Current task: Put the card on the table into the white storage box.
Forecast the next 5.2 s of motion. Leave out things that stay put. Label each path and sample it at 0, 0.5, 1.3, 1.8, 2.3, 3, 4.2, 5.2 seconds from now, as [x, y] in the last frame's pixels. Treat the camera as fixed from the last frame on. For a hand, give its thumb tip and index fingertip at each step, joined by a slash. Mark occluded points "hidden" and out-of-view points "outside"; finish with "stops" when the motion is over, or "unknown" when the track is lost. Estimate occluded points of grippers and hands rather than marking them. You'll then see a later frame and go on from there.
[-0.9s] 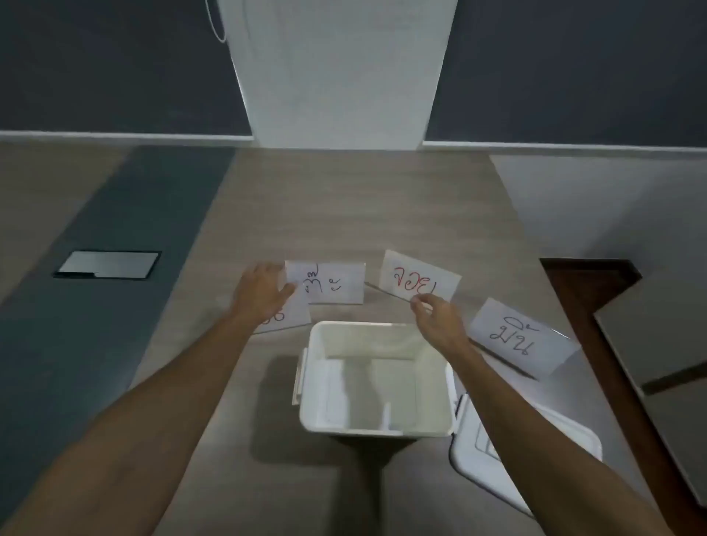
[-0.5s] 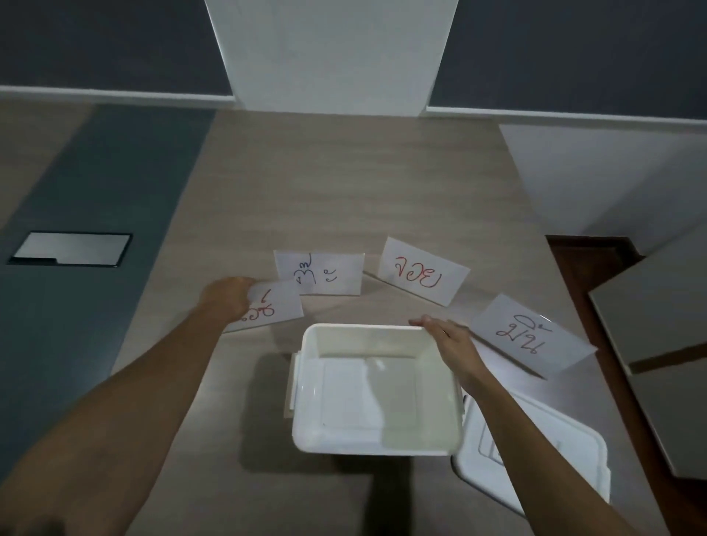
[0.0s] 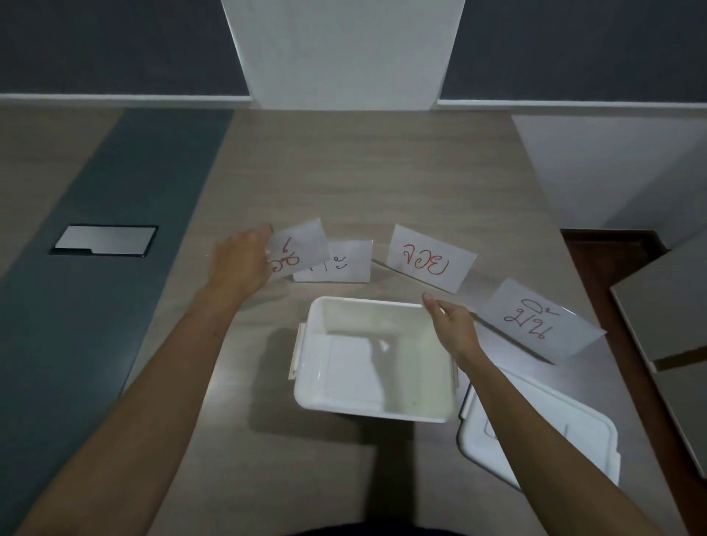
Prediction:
white name card with red writing: [287, 251] [380, 378] hidden hidden hidden hidden hidden hidden
white name card with dark writing: [337, 261] [337, 261] [339, 261] [364, 246] [388, 399] [374, 383] hidden hidden
white name card with red writing จอย: [430, 259] [430, 259] [430, 259] [430, 259] [430, 259] [425, 256] [374, 376] hidden
white name card with red writing มิ้น: [538, 320] [538, 320] [538, 320] [538, 320] [538, 320] [538, 320] [538, 320] [429, 272]
left hand: [263, 255]/[266, 244] [373, 364]/[371, 358] [334, 251]/[330, 220] [334, 238]/[346, 231] [396, 390]/[374, 407] [321, 317]/[312, 292] [320, 309]/[322, 285] [335, 301]/[334, 280]
right hand: [425, 296]/[420, 305] [425, 296]/[420, 303] [423, 293]/[427, 321] [425, 292]/[420, 311] [425, 292]/[427, 323] [434, 252]/[445, 236] [388, 355]/[398, 387] [456, 265]/[454, 250]

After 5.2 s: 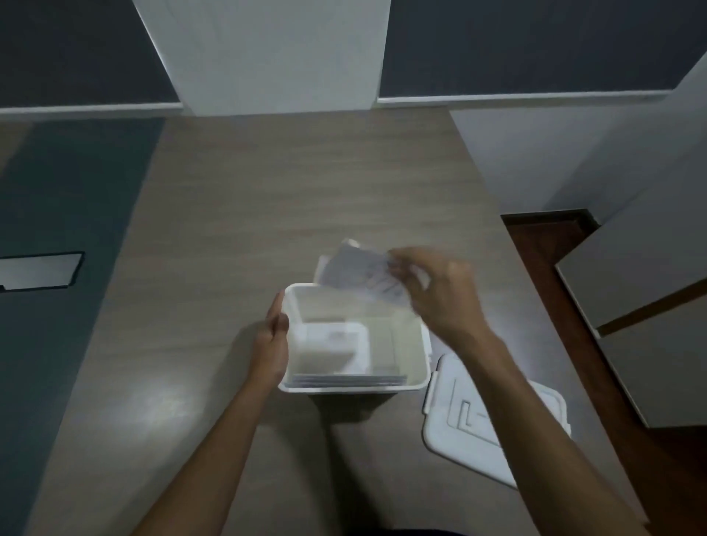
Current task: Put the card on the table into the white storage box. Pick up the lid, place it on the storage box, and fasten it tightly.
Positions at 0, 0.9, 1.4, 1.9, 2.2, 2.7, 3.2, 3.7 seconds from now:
white name card with red writing มิ้น: [370, 276] [363, 381] [363, 381] [363, 381] [363, 381] hidden hidden hidden
white storage box lid: [495, 422] [495, 422] [516, 437] [533, 410] [504, 325] [355, 338] [349, 324] [347, 328]
left hand: [284, 313]/[282, 292] [344, 303]/[328, 278] [500, 415]/[476, 376] [521, 393]/[483, 353] [475, 320]/[436, 278] [305, 342]/[275, 331] [298, 331]/[284, 339] [279, 338]/[267, 325]
right hand: [395, 267]/[392, 252] [462, 338]/[456, 328] [541, 455]/[579, 452] [577, 428]/[605, 447] [559, 342]/[574, 347] [396, 333]/[430, 321] [390, 316]/[411, 328] [394, 320]/[420, 304]

